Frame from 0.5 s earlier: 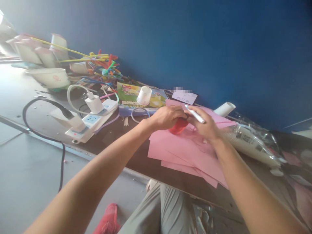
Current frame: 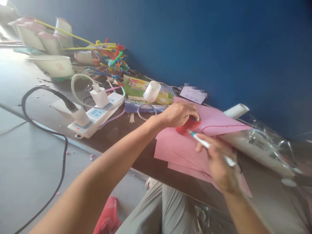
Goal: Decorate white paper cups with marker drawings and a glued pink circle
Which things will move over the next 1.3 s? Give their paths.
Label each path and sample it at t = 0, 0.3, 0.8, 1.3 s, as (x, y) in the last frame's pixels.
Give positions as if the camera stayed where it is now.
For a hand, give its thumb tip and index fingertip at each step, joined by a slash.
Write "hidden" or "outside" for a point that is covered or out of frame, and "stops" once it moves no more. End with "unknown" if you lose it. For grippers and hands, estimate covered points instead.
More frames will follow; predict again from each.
white marker with teal band: (211, 148) (184, 141) (179, 136) (172, 134)
right hand: (210, 145)/(198, 136) (180, 139)/(177, 131) (176, 134)/(174, 128) (171, 134)/(169, 131)

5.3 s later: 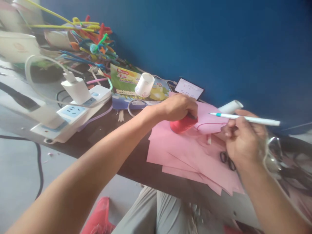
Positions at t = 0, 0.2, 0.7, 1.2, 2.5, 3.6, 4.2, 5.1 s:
red thread spool: (183, 123) (184, 123) (185, 120) (253, 134) (292, 173) stops
white marker with teal band: (245, 119) (234, 116) (200, 113) (292, 133) (271, 151) (220, 127) (246, 129) (242, 128)
pink paper sheet with traced circle: (202, 120) (202, 120) (202, 120) (202, 120) (199, 115) (204, 117) (203, 95) (191, 118)
left hand: (183, 108)/(194, 119) (185, 107)/(195, 118) (183, 105)/(196, 111) (175, 103)/(182, 105) (175, 108)/(173, 109) (187, 115)/(183, 117) (182, 86)/(185, 83) (185, 118)/(186, 109)
right hand: (233, 119)/(235, 114) (227, 115)/(228, 110) (188, 119)/(197, 107) (269, 137)/(289, 124) (239, 148)/(246, 140) (211, 132)/(218, 121) (235, 130)/(246, 121) (228, 128)/(236, 121)

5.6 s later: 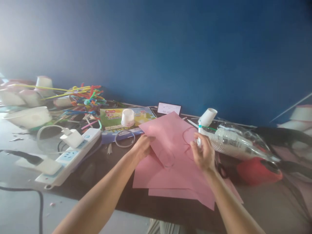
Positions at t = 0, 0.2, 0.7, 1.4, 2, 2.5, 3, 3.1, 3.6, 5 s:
white marker with teal band: (199, 135) (205, 136) (199, 138) (196, 139) (198, 138) (198, 139) (201, 138) (199, 138) (198, 141) (194, 137)
pink paper sheet with traced circle: (170, 136) (163, 131) (159, 126) (164, 136) (163, 138) (166, 140) (166, 141) (166, 140) (164, 141) (150, 109)
left hand: (157, 140)/(158, 135) (153, 135)/(153, 129) (151, 130)/(150, 127) (152, 135)/(151, 130) (154, 136)/(154, 132) (153, 135)/(153, 131) (152, 132)/(151, 130) (152, 132)/(151, 129) (148, 130)/(145, 126) (147, 126)/(146, 127)
right hand: (192, 141)/(194, 133) (197, 140)/(200, 132) (193, 142)/(194, 134) (193, 146)/(191, 135) (193, 144)/(193, 133) (191, 143)/(194, 134) (194, 143)/(196, 133) (193, 143)/(196, 133) (191, 143)/(193, 133) (186, 143)/(188, 137)

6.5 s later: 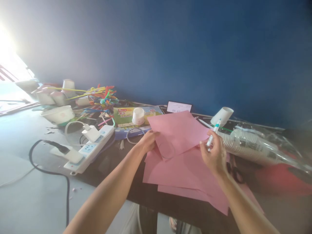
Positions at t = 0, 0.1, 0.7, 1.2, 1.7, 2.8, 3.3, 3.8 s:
white marker with teal band: (214, 133) (213, 133) (216, 133) (217, 132) (215, 132) (211, 135) (215, 146) (192, 145)
pink paper sheet with traced circle: (178, 133) (177, 132) (178, 132) (180, 133) (179, 133) (178, 132) (184, 128) hidden
right hand: (202, 141)/(208, 129) (202, 141)/(208, 130) (204, 141)/(211, 129) (204, 141)/(211, 128) (203, 142)/(209, 130) (200, 142)/(207, 130) (205, 148)/(208, 138) (190, 144)/(186, 142)

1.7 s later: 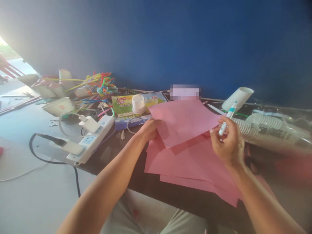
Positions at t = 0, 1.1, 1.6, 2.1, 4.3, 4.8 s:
white marker with teal band: (228, 119) (222, 123) (229, 136) (198, 134) (199, 130) (204, 130)
pink paper sheet with traced circle: (183, 122) (182, 121) (189, 115) hidden (196, 120) (198, 120)
right hand: (212, 131)/(220, 117) (208, 131)/(217, 116) (214, 139)/(220, 126) (196, 134)/(191, 132) (194, 127)/(193, 130) (198, 127)/(197, 129)

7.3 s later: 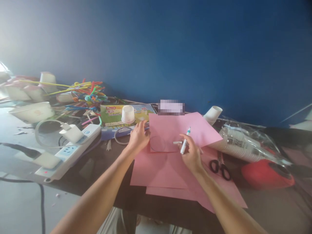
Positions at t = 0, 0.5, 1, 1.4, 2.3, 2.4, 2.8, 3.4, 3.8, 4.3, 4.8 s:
white marker with teal band: (185, 141) (186, 141) (187, 140) (187, 140) (187, 140) (187, 140) (194, 138) (184, 141) (188, 140) (182, 144) (182, 144)
pink paper sheet with traced circle: (179, 131) (180, 131) (180, 132) (182, 132) (179, 133) (180, 132) (145, 107) (148, 110) (147, 113) (154, 115) (150, 114)
small white marker cap: (177, 143) (178, 142) (179, 142) (179, 142) (178, 142) (179, 142) (185, 139) (176, 144) stops
left hand: (149, 130)/(148, 121) (152, 127)/(149, 121) (151, 130)/(149, 128) (155, 128)/(151, 125) (164, 136)/(160, 139) (163, 138)/(158, 142) (150, 123)/(149, 128) (149, 123)/(143, 126) (147, 122)/(142, 128) (152, 125)/(148, 129) (149, 127)/(148, 134)
right hand: (178, 143)/(179, 136) (180, 142)/(180, 135) (181, 142)/(181, 135) (182, 141)/(182, 135) (180, 142)/(182, 135) (181, 142)/(182, 134) (187, 140)/(188, 132) (181, 145)/(176, 137) (189, 145)/(182, 134) (192, 143)/(186, 135) (216, 137)/(212, 130)

